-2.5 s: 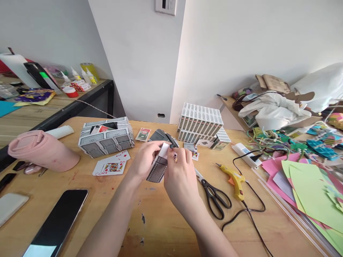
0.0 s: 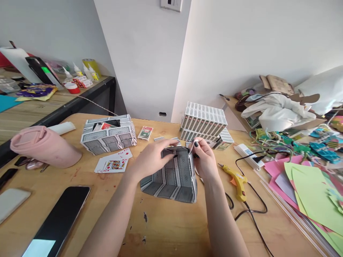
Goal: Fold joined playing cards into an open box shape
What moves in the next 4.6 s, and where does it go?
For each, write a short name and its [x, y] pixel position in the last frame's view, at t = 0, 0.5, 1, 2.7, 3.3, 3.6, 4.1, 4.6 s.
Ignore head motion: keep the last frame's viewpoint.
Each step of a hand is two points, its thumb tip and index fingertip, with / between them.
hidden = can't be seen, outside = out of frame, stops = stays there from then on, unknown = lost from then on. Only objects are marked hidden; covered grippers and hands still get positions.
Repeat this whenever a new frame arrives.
gray open box of joined playing cards: [170, 175] [169, 167] [169, 165] [166, 204] [167, 202] [167, 206] stops
right hand: [195, 143]/[192, 143] [189, 153]/[187, 135] [194, 153]/[182, 143] [181, 166]/[178, 164] [184, 169]/[180, 166] [183, 166]/[179, 165] [185, 169]/[182, 170] [184, 167]/[181, 170]

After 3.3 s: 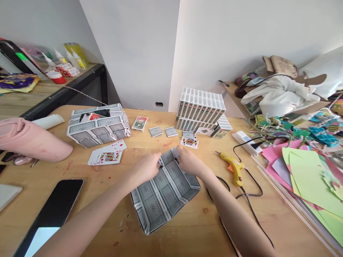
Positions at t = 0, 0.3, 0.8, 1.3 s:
left hand: [159, 166]/[162, 161] [166, 160]/[165, 160] stops

